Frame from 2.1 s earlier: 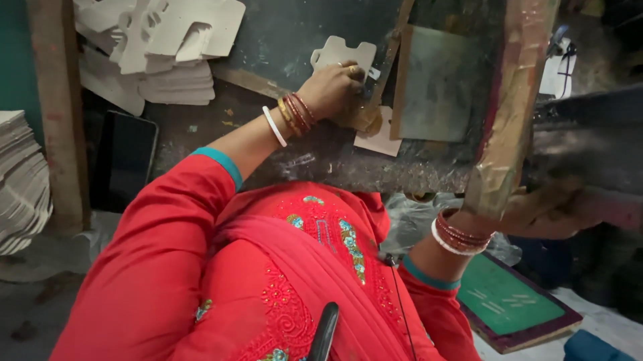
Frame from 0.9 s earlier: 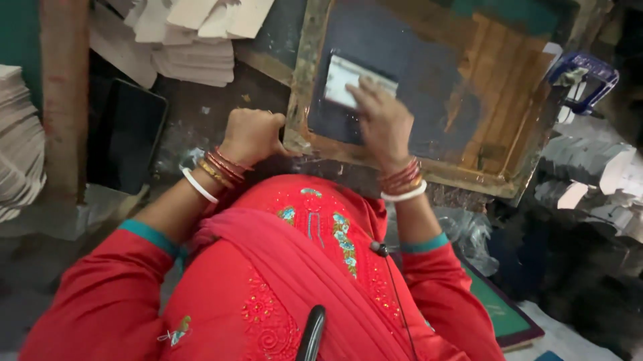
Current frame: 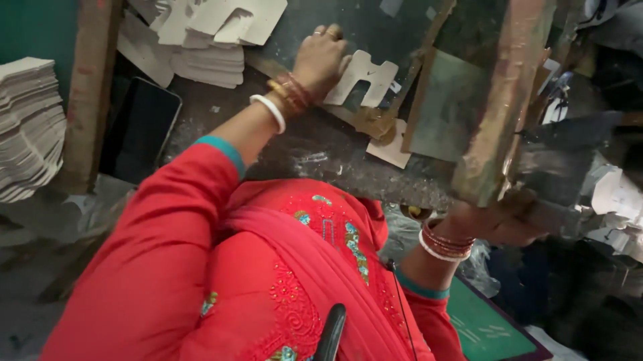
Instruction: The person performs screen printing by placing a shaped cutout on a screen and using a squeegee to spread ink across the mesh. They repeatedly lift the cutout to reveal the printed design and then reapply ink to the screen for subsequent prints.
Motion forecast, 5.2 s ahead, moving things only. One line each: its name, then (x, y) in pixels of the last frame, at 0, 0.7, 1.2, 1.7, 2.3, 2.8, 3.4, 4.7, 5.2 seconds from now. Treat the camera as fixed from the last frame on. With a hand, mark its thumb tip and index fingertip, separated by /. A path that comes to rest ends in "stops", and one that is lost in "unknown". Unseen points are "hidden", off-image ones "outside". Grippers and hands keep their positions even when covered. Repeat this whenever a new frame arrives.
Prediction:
wooden screen printing frame: (517, 100) (557, 105) (560, 127) (581, 139) (489, 104) (484, 91) (575, 148) (474, 84) (443, 87)
small flat squeegee: (548, 216) (584, 242) (594, 265) (611, 265) (521, 199) (463, 196) (603, 276) (439, 141) (428, 69)
white die-cut card: (239, 10) (245, 12) (290, 49) (377, 71) (375, 84) (375, 84) (389, 63) hidden hidden
left hand: (350, 62)/(346, 54) (266, 42)/(264, 33) (299, 73)/(299, 67) (378, 103)/(384, 102) (361, 136)/(373, 132) (372, 150)/(396, 128) (392, 103)/(399, 96) (353, 128)/(358, 130) (326, 151)/(301, 133)
right hand: (529, 192)/(558, 192) (550, 227)/(587, 229) (517, 217)/(562, 232) (541, 227)/(593, 255) (504, 179)/(519, 172) (456, 178)/(467, 176) (561, 230)/(574, 240) (451, 156)/(462, 147) (427, 82)/(435, 73)

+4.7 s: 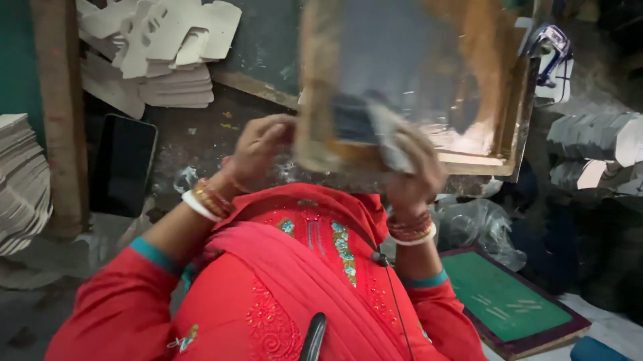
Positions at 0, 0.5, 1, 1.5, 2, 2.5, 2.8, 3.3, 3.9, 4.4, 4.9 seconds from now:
wooden screen printing frame: (412, 70) (394, 73) (395, 77) (388, 68) (394, 73) (389, 78) (421, 68) (517, 59) (528, 62) (527, 71) (538, 93)
small flat squeegee: (390, 135) (376, 58) (325, 118) (388, 107) (335, 42) (332, 133) (457, 175) (567, 188) (579, 202) (576, 210) (595, 213)
white die-cut card: hidden hidden hidden hidden hidden hidden (319, 78) (315, 33) hidden hidden hidden
white die-cut card: (196, 25) (196, 25) (196, 25) (196, 25) (196, 25) (196, 25) (196, 25) (196, 25) (160, 33) (154, 16) (318, 44)
left hand: (300, 141)/(309, 139) (291, 162)/(263, 150) (290, 160)/(265, 148) (285, 157)/(259, 141) (287, 160)/(262, 141) (287, 163)/(260, 146) (316, 157)/(321, 139) (307, 26)/(299, 20) (221, 61)/(215, 59) (212, 55)/(207, 54) (341, 84)/(348, 72)
right hand: (406, 149)/(414, 138) (377, 71)/(384, 60) (346, 120)/(329, 114) (403, 105)/(389, 108) (345, 61)/(332, 42) (343, 154)/(328, 136) (434, 150)/(450, 135) (533, 170)/(561, 169) (516, 194)/(572, 198) (499, 172)/(553, 192) (535, 183)/(577, 201)

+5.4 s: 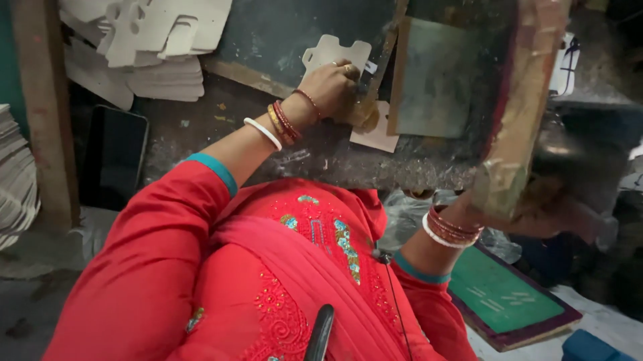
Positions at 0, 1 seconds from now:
wooden screen printing frame: (532, 105) (393, 73)
small flat squeegee: (591, 223) (335, 66)
left hand: (350, 97)/(355, 93) (280, 164)/(254, 144)
right hand: (541, 161)/(568, 160) (339, 88)/(323, 68)

